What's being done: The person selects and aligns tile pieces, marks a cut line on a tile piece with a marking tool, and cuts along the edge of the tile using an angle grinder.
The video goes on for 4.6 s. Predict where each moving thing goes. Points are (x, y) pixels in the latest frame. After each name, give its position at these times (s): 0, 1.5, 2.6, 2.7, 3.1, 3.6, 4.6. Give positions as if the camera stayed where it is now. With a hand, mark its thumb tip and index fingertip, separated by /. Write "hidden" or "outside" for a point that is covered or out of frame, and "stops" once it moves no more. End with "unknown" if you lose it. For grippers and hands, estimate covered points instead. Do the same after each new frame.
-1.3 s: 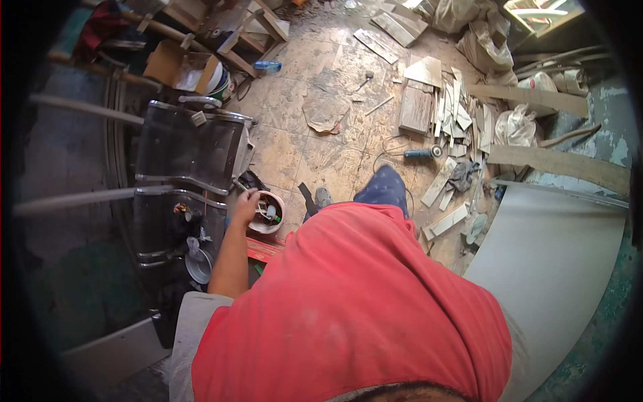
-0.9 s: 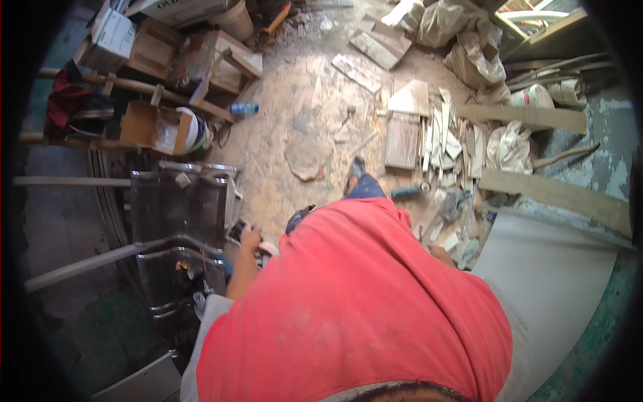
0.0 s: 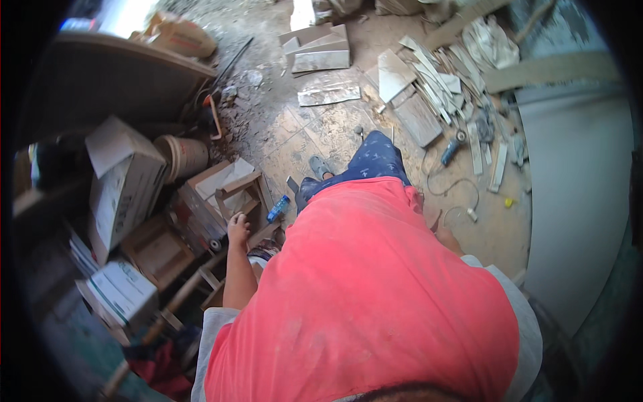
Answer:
wide rectangular white marble tile: (321, 61) (321, 61) (325, 68) (325, 69) (327, 72) (329, 31) outside
left hand: (244, 213)/(244, 210) (249, 63)/(251, 66) (308, 68)/(291, 66) (309, 67)/(292, 67) (305, 83)/(298, 89) (293, 30)/(300, 36) outside
right hand: (434, 223)/(433, 228) (381, 146)/(383, 151) (350, 79)/(353, 77) (353, 81)/(359, 81) (359, 72)/(360, 75) (377, 39)/(376, 44) outside

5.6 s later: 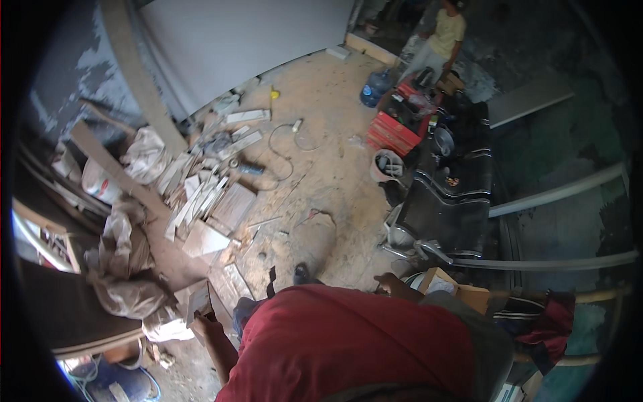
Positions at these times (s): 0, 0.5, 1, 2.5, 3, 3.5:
wide rectangular white marble tile: (198, 301) (227, 205) (237, 176) (260, 242) (240, 244) (188, 206)
left hand: (194, 308)/(194, 306) (217, 217)/(222, 214) (233, 178)/(232, 177) (257, 244)/(258, 245) (242, 241)/(240, 245) (188, 230)/(179, 228)
right hand: (371, 277)/(379, 284) (380, 272)/(380, 274) (373, 264)/(370, 266) (412, 120)/(410, 119) (389, 176)/(394, 185) (342, 220)/(345, 224)

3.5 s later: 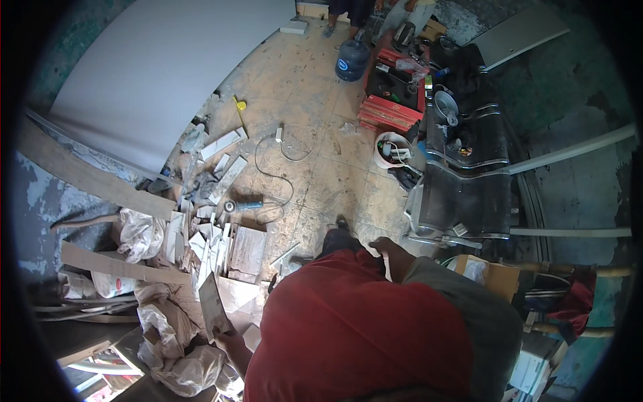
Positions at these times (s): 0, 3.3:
wide rectangular white marble tile: (212, 305) (234, 295)
left hand: (226, 329)/(217, 329) (230, 305)/(235, 300)

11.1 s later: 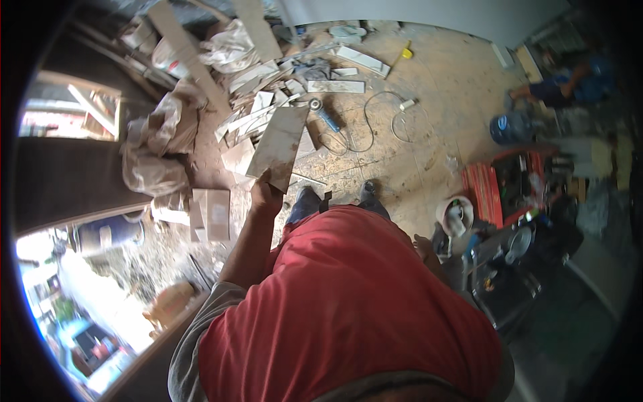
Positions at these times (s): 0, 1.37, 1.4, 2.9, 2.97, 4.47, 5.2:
wide rectangular white marble tile: (278, 146) (322, 136) (324, 137) (285, 140) (284, 139) (289, 147) (290, 146)
left hand: (277, 175)/(275, 162) (330, 181)/(314, 160) (327, 182)/(313, 165) (251, 162)/(249, 162) (250, 155)/(248, 153) (299, 165)/(295, 167) (249, 182)/(250, 182)
right hand: (414, 232)/(413, 237) (316, 130)/(321, 141) (317, 132)/(322, 141) (302, 143)/(284, 133) (301, 143)/(284, 133) (280, 137)/(271, 125) (298, 148)/(283, 138)

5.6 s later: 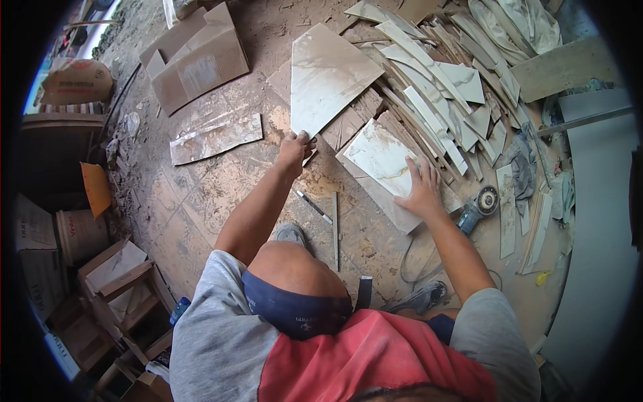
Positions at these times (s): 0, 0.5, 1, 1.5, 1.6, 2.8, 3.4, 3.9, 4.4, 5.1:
angular cut white marble tile: (327, 76) (321, 62) (416, 40) (436, 60) (428, 68) (438, 70) stops
narrow stained white tile piece: (506, 209) (506, 209) (506, 209) (506, 209) (506, 209) (500, 195) (530, 194) (395, 163) (386, 154) (391, 156)
left hand: (301, 131)/(307, 133) (288, 87)/(289, 84) (388, 50)/(387, 47) (410, 77)/(411, 86) (408, 82)/(402, 95) (337, 119)/(331, 117) (331, 138)/(324, 136) (342, 131)/(345, 127) (340, 129)/(347, 121) (345, 130)/(350, 123)
right hand: (399, 200)/(410, 158) (400, 199)/(409, 158) (392, 200)/(404, 160) (389, 200)/(400, 158) (389, 200)/(400, 156) (497, 228)/(516, 210) (522, 231)/(542, 209) (426, 209)/(440, 170) (408, 203)/(425, 166) (407, 202)/(424, 168)

